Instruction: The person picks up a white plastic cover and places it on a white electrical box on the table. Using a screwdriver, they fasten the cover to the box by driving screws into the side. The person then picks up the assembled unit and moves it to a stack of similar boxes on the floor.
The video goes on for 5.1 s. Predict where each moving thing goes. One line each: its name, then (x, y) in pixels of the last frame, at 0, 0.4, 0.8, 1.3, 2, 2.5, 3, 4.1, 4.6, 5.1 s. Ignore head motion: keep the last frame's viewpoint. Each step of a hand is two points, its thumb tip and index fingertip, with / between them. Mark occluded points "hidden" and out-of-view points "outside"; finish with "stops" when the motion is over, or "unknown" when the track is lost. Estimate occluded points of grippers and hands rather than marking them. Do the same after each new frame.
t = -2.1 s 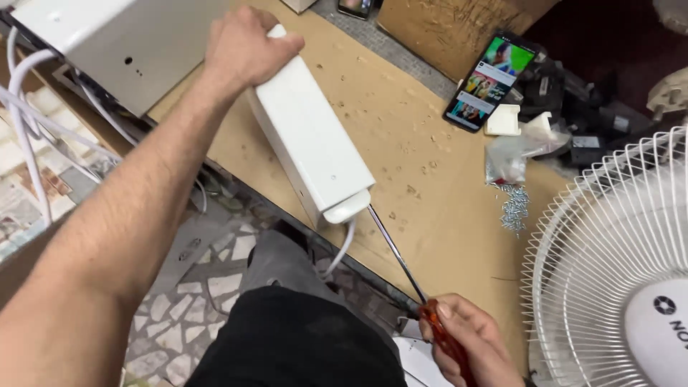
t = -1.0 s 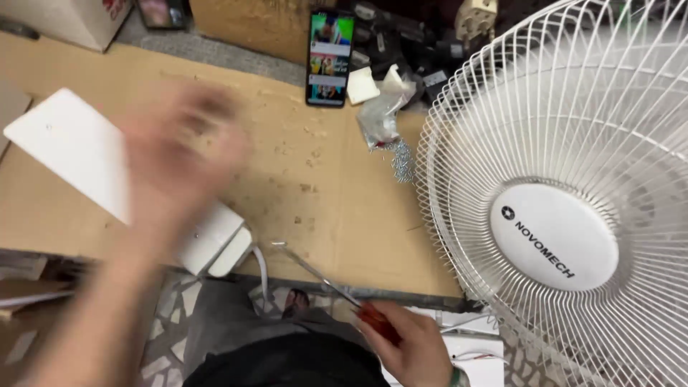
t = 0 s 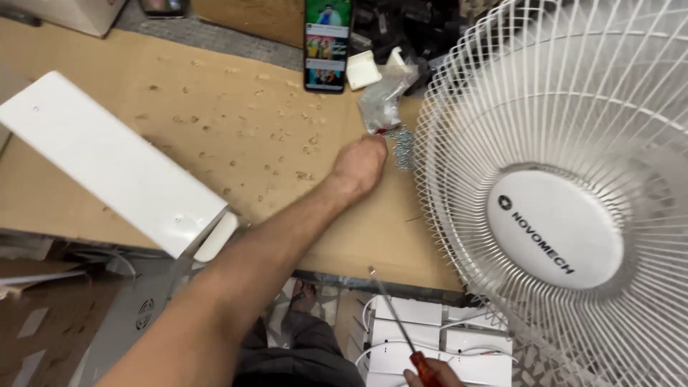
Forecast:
white electrical box: (113, 167) (113, 167) (113, 167) (113, 167) (113, 167) (113, 167) (134, 168) (109, 176) stops
red-handled screwdriver: (412, 348) (409, 340) (371, 371) outside (376, 318) (364, 286) (348, 291) (342, 282) (351, 279) (349, 279)
small metal screw: (373, 271) (366, 243) (301, 279) (302, 285) (281, 259) (264, 226) (253, 232) hidden hidden hidden
left hand: (371, 157)/(374, 154) (355, 243)/(361, 233) (280, 270)/(289, 274) (275, 287)/(289, 295) (263, 269)/(277, 268) (199, 261)/(227, 234) (206, 246)/(232, 227) (208, 234)/(223, 230) (208, 240)/(214, 230) (215, 238)/(221, 232)
right hand: (414, 370)/(425, 362) (409, 368)/(417, 355) outside/(380, 383) outside (389, 340)/(386, 328) (379, 305)/(374, 295) (361, 310)/(355, 301) (351, 299)/(346, 293) stops

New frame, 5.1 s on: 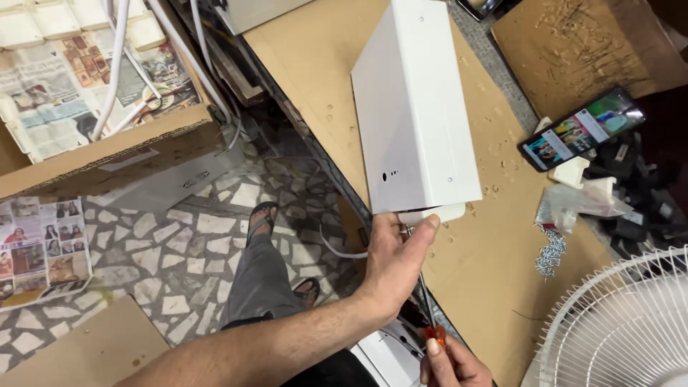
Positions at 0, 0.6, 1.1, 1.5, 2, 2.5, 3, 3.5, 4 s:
white electrical box: (416, 116) (433, 111) (435, 113) (439, 112) (440, 103) (408, 108) (423, 119) (418, 125) (418, 115)
red-handled screwdriver: (432, 325) (426, 320) (416, 317) (414, 314) (427, 317) (381, 326) (360, 338) (369, 336) (361, 323)
left hand: (432, 222)/(412, 214) (436, 218)/(421, 217) (436, 220)/(419, 220) (434, 214)/(418, 220) (434, 225)/(408, 226) (486, 23)/outside (487, 10)/(491, 3) (479, 17)/(481, 13) (483, 10)/outside
right hand: (430, 344)/(422, 333) (422, 341)/(417, 329) (411, 340)/(408, 326) (408, 336)/(408, 320) (421, 331)/(439, 330) (376, 346)/(385, 342) (355, 353)/(353, 357) (388, 353)/(363, 354) (380, 347)/(359, 339)

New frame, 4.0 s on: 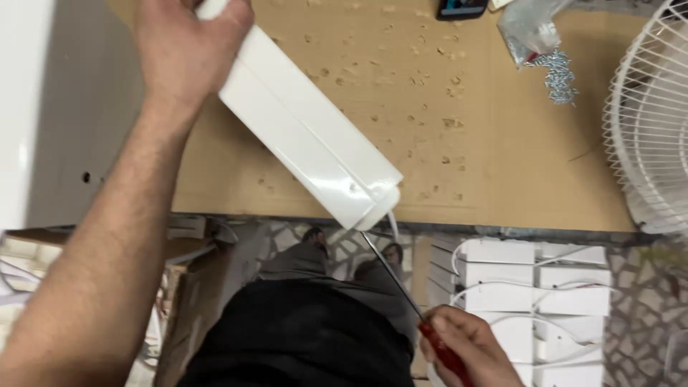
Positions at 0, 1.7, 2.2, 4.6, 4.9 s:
white electrical box: (303, 120) (314, 126) (292, 119) (269, 124) (266, 131)
red-handled screwdriver: (420, 317) (428, 316) (461, 291) (467, 289) (459, 290)
left hand: (239, 12)/outside (235, 0)/(232, 15) (182, 15)/(198, 48) (155, 59)/(163, 74) (149, 59)/(153, 68)
right hand: (448, 324)/(430, 327) (435, 335)/(444, 312) (467, 308)/(478, 283) (479, 301)/(474, 294) (478, 289)/(458, 285)

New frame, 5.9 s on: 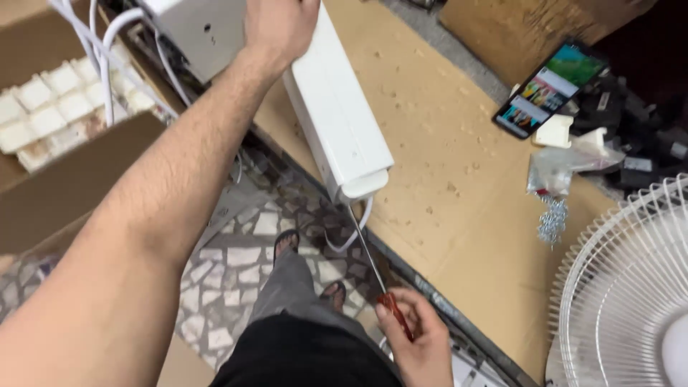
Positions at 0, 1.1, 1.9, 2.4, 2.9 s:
red-handled screwdriver: (384, 291) (382, 290) (391, 308) (421, 284) (424, 280)
left hand: outside (303, 10)/(297, 21) unknown
right hand: (383, 310)/(384, 298) (386, 306)/(389, 289) (395, 321)/(401, 300) (416, 303)/(426, 282) (426, 294)/(437, 285)

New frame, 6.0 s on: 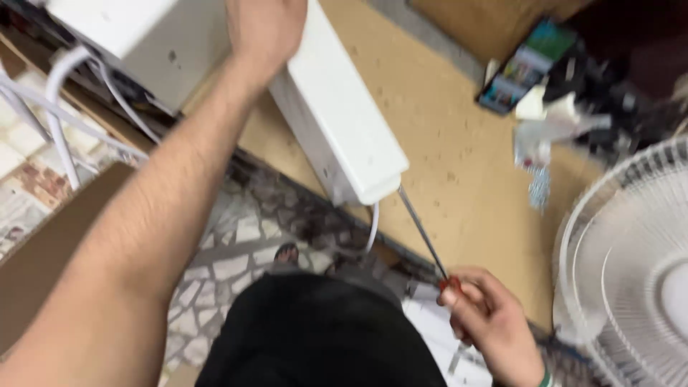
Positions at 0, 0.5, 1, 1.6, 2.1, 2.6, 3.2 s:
white electrical box: hidden hidden hidden (343, 103) (350, 105) (355, 137) (361, 350)
red-handled screwdriver: (445, 278) (442, 270) (436, 225) (477, 198) (477, 198) (477, 198) hidden
right hand: (454, 286)/(447, 277) (444, 296)/(445, 280) (466, 233)/(469, 228) (393, 192)/(380, 198) (396, 196)/(385, 209) (365, 230)/(414, 204) outside

